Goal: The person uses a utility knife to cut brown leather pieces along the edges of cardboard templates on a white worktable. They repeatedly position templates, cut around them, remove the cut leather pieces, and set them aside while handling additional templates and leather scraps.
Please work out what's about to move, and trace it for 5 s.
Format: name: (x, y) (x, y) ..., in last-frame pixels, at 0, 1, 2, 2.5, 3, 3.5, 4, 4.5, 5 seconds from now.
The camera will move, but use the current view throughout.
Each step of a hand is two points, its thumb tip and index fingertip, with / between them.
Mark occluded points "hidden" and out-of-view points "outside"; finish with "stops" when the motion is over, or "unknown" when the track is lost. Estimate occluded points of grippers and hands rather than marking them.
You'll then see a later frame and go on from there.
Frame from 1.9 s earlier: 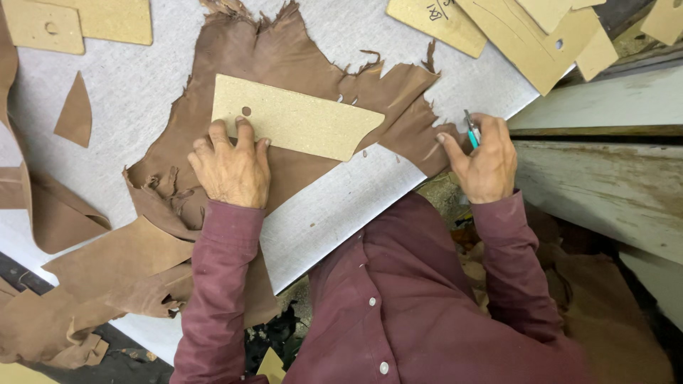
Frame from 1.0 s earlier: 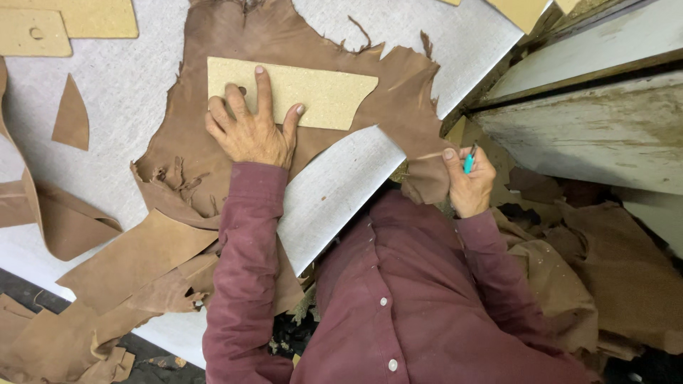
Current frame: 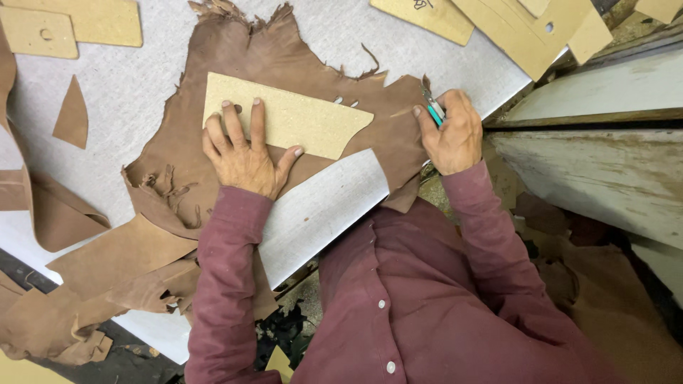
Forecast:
teal utility knife: (433, 109) (381, 144) (378, 149) (366, 148) (372, 156) (371, 158) (374, 159) (390, 163) (391, 165)
long cardboard template with hole and curved end: (286, 115) (293, 121) (293, 124) (293, 124) (332, 130) (302, 123) (296, 122) (300, 126) (299, 129)
left hand: (303, 149)/(258, 103) (284, 151)/(261, 113) (275, 152)/(244, 123) (281, 153)/(247, 125) (334, 182)/(329, 167) (242, 142)/(232, 128) (225, 146)/(214, 117) (220, 156)/(215, 124) (225, 158)/(214, 127)
right hand: (423, 109)/(444, 111) (377, 142)/(372, 127) (377, 143)/(375, 129) (358, 149)/(371, 123) (356, 159)/(368, 122) (349, 163)/(374, 123) (351, 164)/(374, 123) (367, 163)/(374, 132) (367, 164)/(375, 133)

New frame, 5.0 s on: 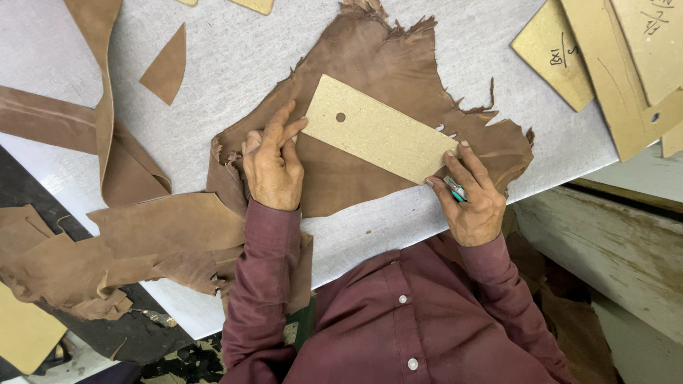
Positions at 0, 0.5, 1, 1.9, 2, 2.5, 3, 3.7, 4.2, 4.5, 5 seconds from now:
teal utility knife: (455, 190) (454, 187) (454, 188) (455, 187) (456, 187) (451, 184) (471, 189) (473, 192) (478, 123) (503, 131) (519, 159)
long cardboard template with hole and curved end: (376, 130) (414, 152) (380, 134) (420, 157) (409, 146) (376, 128) (375, 129) (368, 125) (363, 128) stops
left hand: (289, 138)/(290, 105) (392, 204)/(401, 202) (315, 158)/(309, 137) (418, 221)/(420, 214) (366, 189)/(372, 181) (293, 138)/(294, 121) (371, 153)/(318, 120) (365, 151)/(320, 109) (392, 163)/(328, 108) (390, 167)/(344, 106) (388, 169)/(345, 108)
right hand: (429, 182)/(448, 154) (435, 181)/(450, 154) (433, 183)/(451, 156) (437, 184)/(451, 157) (433, 180)/(451, 154) (430, 177)/(447, 152) (459, 180)/(460, 156) (464, 186)/(473, 163) (461, 125)/(481, 120) (485, 132)/(509, 127) (494, 154)/(514, 166)

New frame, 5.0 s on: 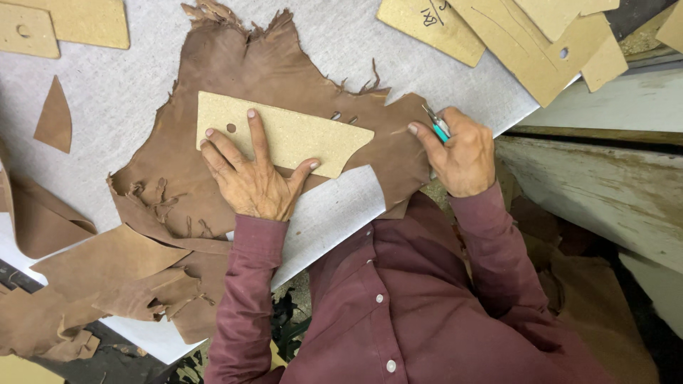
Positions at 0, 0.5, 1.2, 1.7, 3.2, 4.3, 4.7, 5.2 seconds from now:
teal utility knife: (438, 126) (432, 135) (383, 147) (380, 147) (375, 125) (380, 136) (377, 142) (380, 161)
long cardboard template with hole and curved end: (281, 134) (279, 135) (276, 137) (276, 139) (268, 135) stops
left hand: (320, 163)/(254, 115) (323, 157)/(258, 110) (323, 157)/(258, 111) (323, 157)/(257, 110) (333, 156)/(236, 121) (338, 144)/(370, 122) (347, 154)/(374, 122) (346, 139)/(381, 125)
right hand: (411, 126)/(436, 133) (411, 124)/(423, 118) (375, 142)/(373, 128) (373, 144)/(375, 127) (390, 128)/(370, 113) (378, 154)/(384, 136) (375, 157)/(379, 142) (372, 165)/(383, 147)

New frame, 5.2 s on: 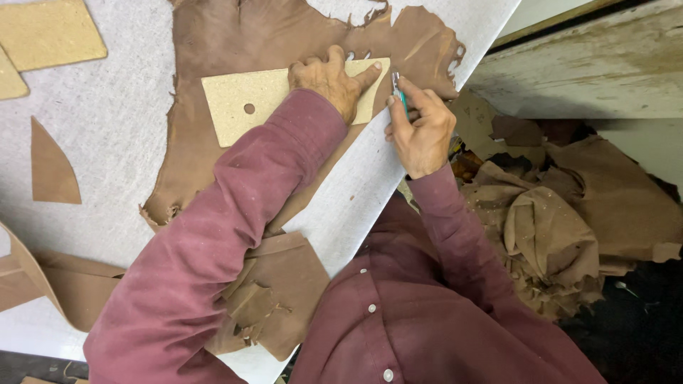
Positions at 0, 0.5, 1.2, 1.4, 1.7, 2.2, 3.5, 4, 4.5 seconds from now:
teal utility knife: (399, 94) (391, 96) (438, 120) (362, 124) (292, 130) (336, 130) (211, 34) outside (370, 88)
long cardboard template with hole and curved end: (288, 98) (288, 98) (288, 98) (288, 98) (288, 98) (288, 98) (288, 98) (288, 98) (274, 94)
left hand: (347, 94)/(377, 67) (351, 108)/(381, 65) (318, 113)/(354, 67) (273, 78)/(286, 50) (280, 61)/(299, 36) (275, 82)/(293, 58) (337, 118)/(311, 88) (331, 122)/(304, 88) (224, 144)/(155, 141)
right hand: (392, 100)/(397, 79) (385, 94)/(391, 75) (433, 132)/(434, 115) (365, 134)/(361, 119) (274, 147)/(248, 138) (295, 157)/(277, 141) (248, 115)/(220, 130) (223, 16)/(191, 34) (340, 116)/(321, 54)

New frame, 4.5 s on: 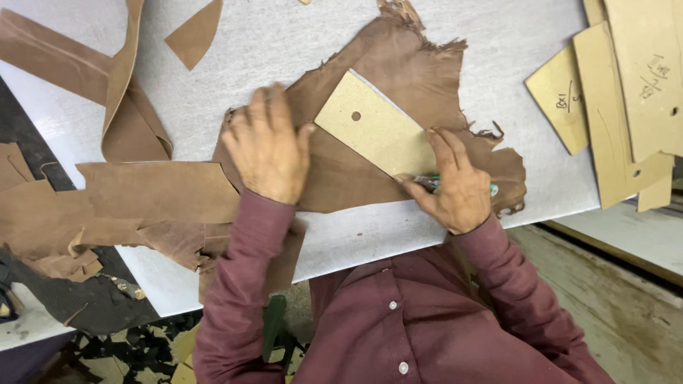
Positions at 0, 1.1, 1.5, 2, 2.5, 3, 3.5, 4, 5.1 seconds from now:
teal utility knife: (443, 183) (487, 170) (499, 157) (491, 155) (406, 288) (355, 266) (288, 218) (285, 221) (332, 203)
long cardboard template with hole and curved end: (379, 128) (544, 105) stops
ragged brown leather hide: (347, 144) (356, 97) (376, 109) (365, 133) (358, 183) stops
freshly cut brown leather panel: hidden (380, 146) (398, 166) (209, 145) (361, 300) (276, 275) (176, 172) (189, 176) outside
smooth brown leather panel: (158, 192) (158, 192) (158, 192) (158, 192) (158, 192) (158, 192) (158, 192) (161, 193) outside
left hand: (311, 125)/(273, 83) (358, 121)/(336, 108) (367, 140)/(346, 143) (170, 132)/(165, 138) (345, 347)/(348, 338) (219, 272)/(227, 259) (109, 189)/(112, 169) (141, 169)/(115, 170) outside
right hand: (405, 180)/(434, 134) (478, 157)/(490, 143) (485, 141)/(495, 138) (494, 152)/(491, 137) (383, 316)/(366, 254) (330, 270)/(330, 256) (265, 213)/(226, 193) (270, 219)/(228, 195) (311, 197)/(325, 195)

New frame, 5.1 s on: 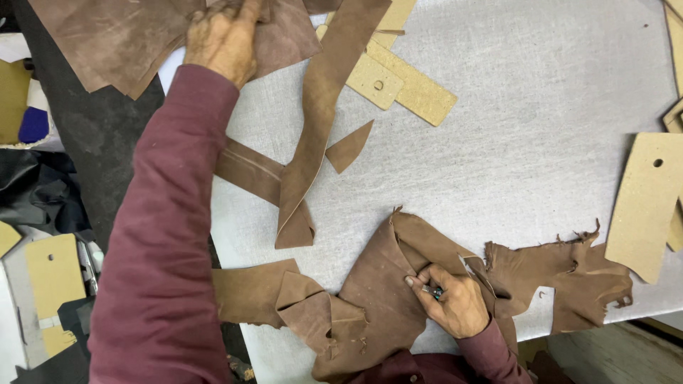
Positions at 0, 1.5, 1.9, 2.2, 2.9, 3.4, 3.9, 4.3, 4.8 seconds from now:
teal utility knife: (432, 291) outside outside outside (617, 353) (614, 260) (606, 244) (561, 220) outside
long cardboard template with hole and curved end: (647, 203) outside outside outside hidden hidden hidden hidden hidden
ragged brown leather hide: (459, 272) (459, 272) (459, 272) (459, 272) (459, 272) (456, 264) (398, 225) (405, 220) (493, 253)
left hand: (237, 37)/outside (505, 378)/(462, 369) outside/(445, 378) outside/(447, 369) (484, 365)/(476, 344) (473, 273)/(470, 256) (318, 286)/(294, 276) (388, 276)/(376, 273) (483, 262)/(474, 262)
right hand: (412, 284)/(423, 283) (674, 341)/outside outside outside (600, 335)/(605, 318) (603, 249)/(613, 245) (589, 219)/(616, 202) (551, 213)/(563, 212) outside

